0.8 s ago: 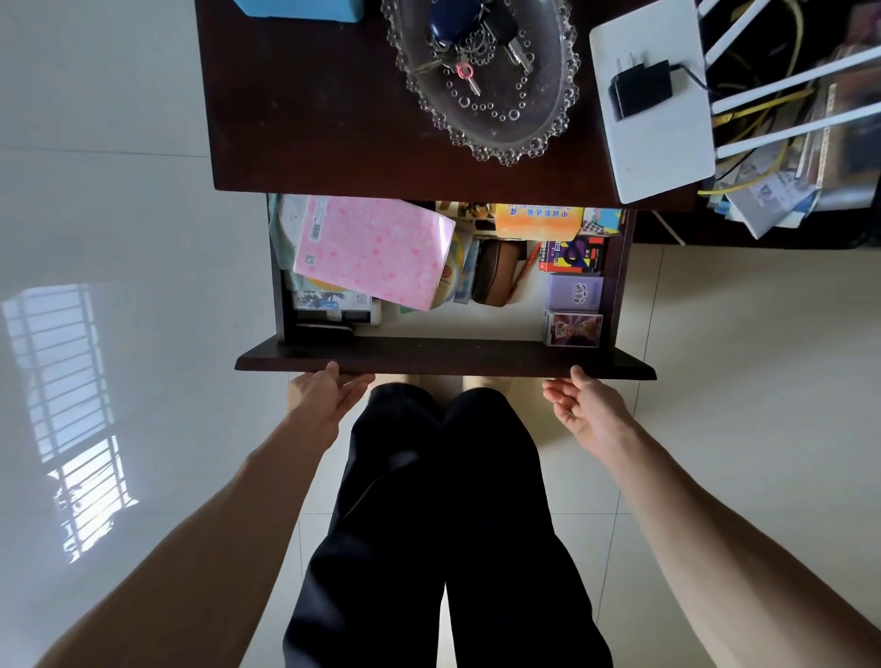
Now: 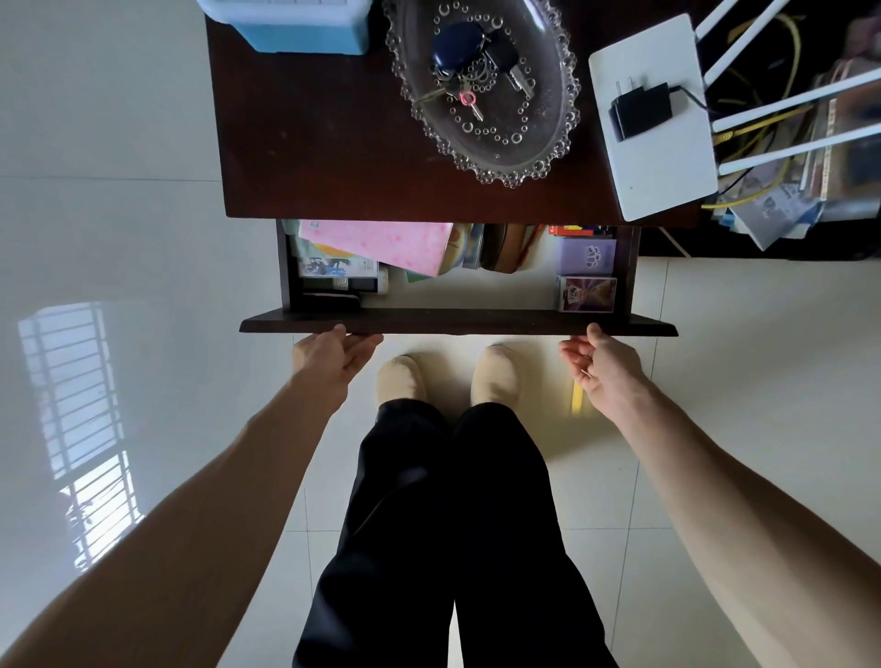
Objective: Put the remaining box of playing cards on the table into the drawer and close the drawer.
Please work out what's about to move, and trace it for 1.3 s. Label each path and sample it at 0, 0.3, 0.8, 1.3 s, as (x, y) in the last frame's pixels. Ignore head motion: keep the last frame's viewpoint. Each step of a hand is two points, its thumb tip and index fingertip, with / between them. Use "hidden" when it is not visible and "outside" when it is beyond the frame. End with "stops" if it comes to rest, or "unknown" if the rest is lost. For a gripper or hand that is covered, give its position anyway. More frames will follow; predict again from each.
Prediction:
dark wooden drawer: (458, 322) (459, 293) (462, 244) (463, 228)
left hand: (345, 333)/(351, 331) (343, 302)/(348, 300) (314, 241)/(337, 252) (306, 190)/(343, 215)
right hand: (587, 330)/(573, 343) (592, 302)/(572, 312) (606, 255)/(570, 258) (610, 223)/(571, 223)

